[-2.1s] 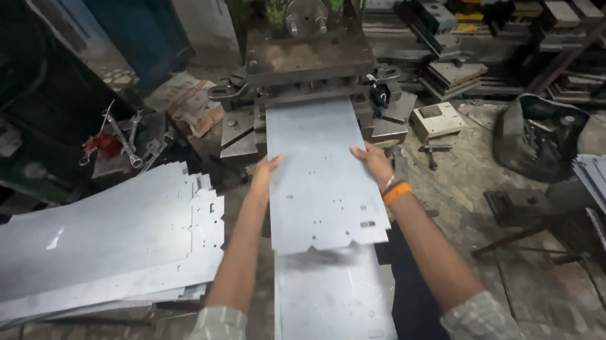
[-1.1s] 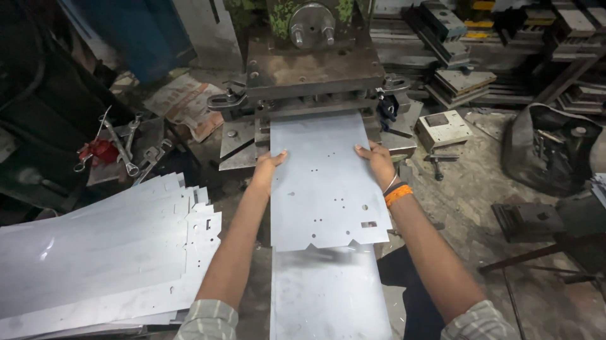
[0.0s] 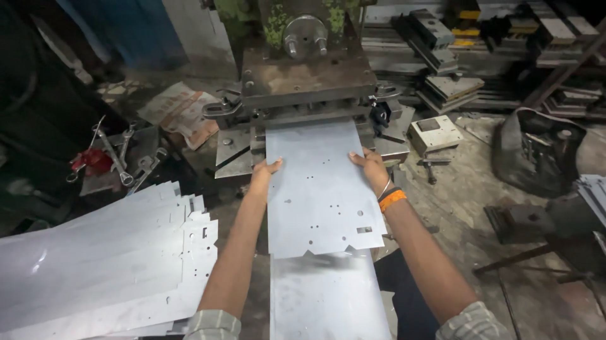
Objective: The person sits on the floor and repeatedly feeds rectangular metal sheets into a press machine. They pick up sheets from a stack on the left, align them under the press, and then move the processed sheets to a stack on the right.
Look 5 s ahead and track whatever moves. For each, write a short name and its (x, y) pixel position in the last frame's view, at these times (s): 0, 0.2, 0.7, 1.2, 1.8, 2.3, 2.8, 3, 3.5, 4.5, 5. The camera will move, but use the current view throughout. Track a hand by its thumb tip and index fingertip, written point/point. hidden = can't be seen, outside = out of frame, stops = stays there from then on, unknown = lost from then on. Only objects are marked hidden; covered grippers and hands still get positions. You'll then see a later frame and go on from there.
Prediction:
punched rectangular metal sheet: (319, 181) (318, 181) (321, 185) (335, 234) (331, 242) (319, 235) (321, 244) (325, 291) stops
punched rectangular metal sheet: (78, 264) (78, 264) (78, 264) (78, 264) (78, 264) (78, 264) (78, 264) (78, 264) (78, 264) (141, 251) (209, 254)
left hand: (281, 160)/(283, 157) (282, 161)/(283, 158) (283, 162)/(283, 161) (270, 221)/(284, 216) (294, 225)/(293, 219) (285, 220)/(276, 214) (287, 237)/(276, 221) (263, 231)/(254, 220) (201, 218)/(203, 218) (121, 283)/(97, 306) (165, 268)/(167, 256)
right hand: (350, 154)/(347, 151) (349, 155)/(346, 152) (351, 157)/(352, 149) (385, 200)/(373, 200) (356, 204)/(356, 194) (342, 207)/(357, 198) (314, 209)/(320, 185) (271, 225)/(267, 205) (235, 231)/(229, 228) (226, 228)/(228, 222) (321, 206)/(301, 220)

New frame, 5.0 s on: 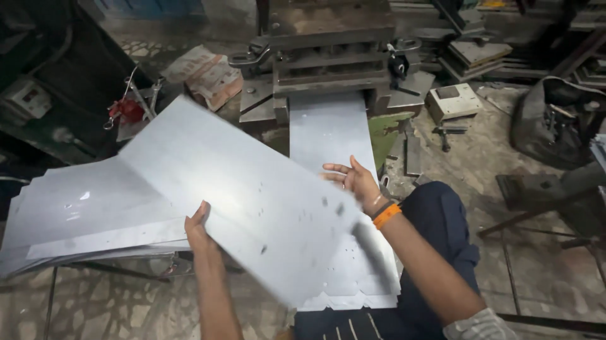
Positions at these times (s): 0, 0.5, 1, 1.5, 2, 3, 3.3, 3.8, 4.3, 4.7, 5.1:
punched rectangular metal sheet: (241, 196) (308, 203) (361, 194) (356, 151) (342, 127) (350, 118) (350, 118) (350, 121) (352, 124) (354, 124) (375, 176)
left hand: (203, 203)/(204, 193) (260, 202)/(259, 194) (287, 175)/(311, 171) (289, 147)/(309, 152) (302, 114)/(306, 114) (311, 101)/(311, 103) (311, 100)/(312, 101) (311, 101)/(312, 102) (312, 103)/(313, 106) (314, 103)/(313, 107) (319, 172)/(323, 167)
right hand: (352, 155)/(331, 168) (349, 190)/(343, 178) (408, 195)/(403, 182) (399, 138)/(391, 133) (382, 114)/(380, 103) (383, 96)/(381, 92) (384, 96)/(381, 93) (384, 97)/(382, 94) (383, 103)/(382, 100) (387, 98)/(385, 93) (405, 164)/(397, 154)

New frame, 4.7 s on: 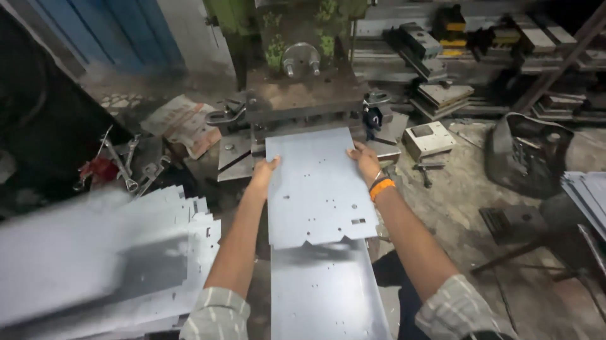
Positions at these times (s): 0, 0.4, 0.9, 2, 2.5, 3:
punched rectangular metal sheet: (316, 181) (334, 242) (333, 258) (311, 253) (293, 281) (293, 281)
punched rectangular metal sheet: (62, 255) (62, 255) (62, 255) (62, 255) (62, 255) (69, 337)
left hand: (279, 160)/(279, 162) (283, 236)/(289, 228) (291, 259)/(290, 249) (250, 251)/(250, 255) (179, 255)/(163, 250) (184, 295)/(151, 293)
right hand: (348, 150)/(346, 144) (368, 221)/(361, 208) (358, 235)/(356, 222) (343, 230)/(347, 228) (273, 263)/(272, 233) (240, 289)/(245, 281)

